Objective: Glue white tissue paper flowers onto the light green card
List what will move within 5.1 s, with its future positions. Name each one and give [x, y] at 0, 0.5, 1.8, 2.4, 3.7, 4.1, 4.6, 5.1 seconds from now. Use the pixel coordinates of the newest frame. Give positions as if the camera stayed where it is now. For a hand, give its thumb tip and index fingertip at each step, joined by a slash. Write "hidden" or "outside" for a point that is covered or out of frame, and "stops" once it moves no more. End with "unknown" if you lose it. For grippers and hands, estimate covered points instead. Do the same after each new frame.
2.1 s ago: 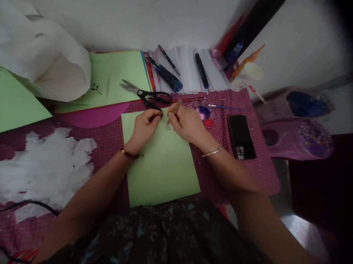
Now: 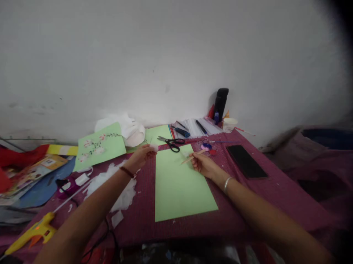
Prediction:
thin wooden stick: [192, 156] [202, 148] [196, 151] [187, 155] [198, 150] [201, 148] stops
small white tissue piece: [154, 148] [168, 151] [185, 152] stops
left hand: [155, 147]/[154, 148] [169, 154]/[167, 154] [184, 152]/[185, 149] [181, 144]/[181, 147] [182, 144]/[181, 146] [181, 141]/[180, 144] [138, 161]/[135, 162] [136, 161]/[132, 166]
right hand: [191, 153]/[190, 155] [199, 146]/[199, 149] [191, 151]/[188, 152] [188, 160]/[186, 164] [194, 149]/[192, 151] [199, 143]/[199, 147] stops

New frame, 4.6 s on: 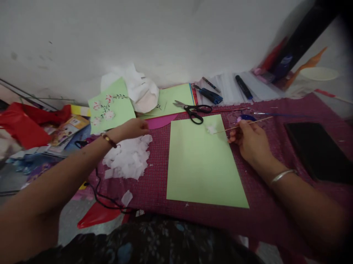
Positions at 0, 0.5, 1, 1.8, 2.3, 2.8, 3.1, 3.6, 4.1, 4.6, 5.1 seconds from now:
thin wooden stick: [244, 124] [245, 126] [237, 127] [236, 128] [236, 127] [236, 128] [238, 127] [234, 127] stops
small white tissue piece: [147, 139] [147, 133] [179, 123] [201, 122] [201, 122] [207, 128] [208, 128] [205, 125] [202, 128] [205, 125] [201, 128]
left hand: [149, 134]/[145, 135] [147, 133]/[142, 138] [182, 126]/[179, 121] [198, 121]/[199, 123] [199, 121]/[200, 122] [203, 130]/[205, 133] [204, 131]/[207, 133] [201, 124]/[201, 125] [200, 126]/[203, 122] [202, 126]/[201, 122] [201, 126]/[200, 126]
right hand: [238, 121]/[237, 125] [237, 121]/[235, 128] [234, 123]/[232, 128] [229, 126]/[228, 126] [230, 125]/[228, 127] [229, 125]/[227, 126] [232, 124]/[230, 125] [228, 124]/[224, 126] stops

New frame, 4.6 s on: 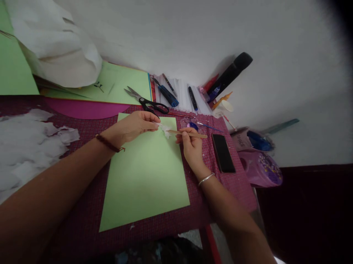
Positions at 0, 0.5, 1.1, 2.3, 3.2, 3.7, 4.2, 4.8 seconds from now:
thin wooden stick: [186, 133] [186, 134] [188, 134] [167, 137] [186, 139] [186, 139] [193, 136] [190, 135]
small white tissue square: outside outside outside outside outside outside [65, 189] [159, 118]
left hand: [160, 127]/[159, 123] [158, 127]/[157, 128] [166, 130]/[165, 130] [162, 120]/[162, 121] unknown
right hand: [184, 131]/[180, 132] [184, 131]/[180, 132] [184, 131]/[181, 132] [168, 143]/[163, 144] [185, 134]/[182, 139] [182, 134]/[180, 141] [189, 131]/[187, 136] [185, 130]/[182, 135]

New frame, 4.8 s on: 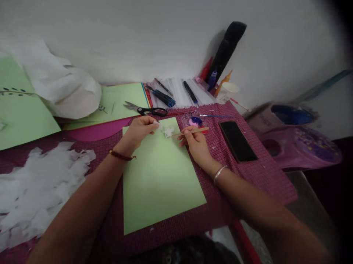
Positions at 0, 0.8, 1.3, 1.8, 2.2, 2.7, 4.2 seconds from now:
thin wooden stick: [190, 132] [191, 131] [189, 133] [181, 140] [184, 140] [186, 136] [194, 134]
small white tissue square: [156, 123] [171, 131] stops
left hand: [160, 125]/[157, 126] [170, 137]/[166, 137] [169, 134]/[166, 135] [160, 121]/[159, 126] [160, 123]/[159, 126] [157, 105]/[161, 121] [76, 132]/[74, 136]
right hand: [184, 129]/[183, 133] [187, 126]/[186, 130] [184, 130]/[183, 134] [176, 140]/[172, 142] [180, 139]/[176, 141] [182, 135]/[181, 137] [184, 133]/[185, 136]

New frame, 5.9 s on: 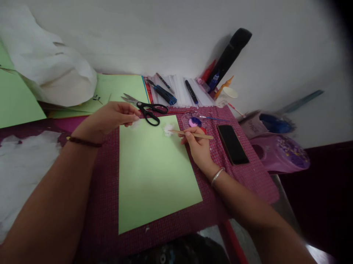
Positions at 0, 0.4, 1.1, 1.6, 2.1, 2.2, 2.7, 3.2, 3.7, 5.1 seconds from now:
thin wooden stick: [191, 134] [189, 136] [191, 134] [194, 134] [188, 136] [190, 136] [187, 135] [188, 134] [187, 136] [181, 138]
white tissue petal piece: [136, 122] [137, 125] [147, 133] [167, 131] [168, 129] stops
left hand: [140, 120]/[139, 118] [142, 123]/[139, 125] [149, 133]/[148, 136] [164, 132]/[162, 133] [165, 130]/[163, 130] [165, 131]/[163, 132] [156, 133]/[156, 132] [162, 130]/[161, 131] [164, 129]/[165, 130] [159, 140]/[154, 138]
right hand: [186, 131]/[185, 133] [183, 133]/[183, 136] [186, 130]/[185, 133] [188, 130]/[187, 133] [182, 134]/[181, 136] [185, 133]/[183, 135] [181, 132]/[180, 135] [183, 131]/[182, 134] [182, 133]/[181, 135] [176, 137]/[173, 139]

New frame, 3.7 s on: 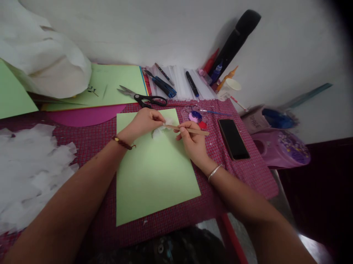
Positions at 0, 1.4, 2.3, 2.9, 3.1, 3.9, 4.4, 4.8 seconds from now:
white tissue petal piece: [158, 131] [158, 129] [152, 107] [154, 118] [163, 126] [168, 123] stops
left hand: [162, 123]/[164, 125] [157, 134]/[153, 132] [153, 106]/[149, 106] [155, 117]/[153, 118] [161, 126]/[162, 126] [161, 124]/[163, 125] [160, 119]/[162, 120] [161, 125]/[163, 122]
right hand: [181, 127]/[180, 129] [175, 132]/[172, 133] [183, 127]/[180, 131] [178, 122]/[176, 124] [178, 122]/[176, 124] [178, 127]/[176, 131] [175, 129]/[174, 131] [180, 123]/[179, 126]

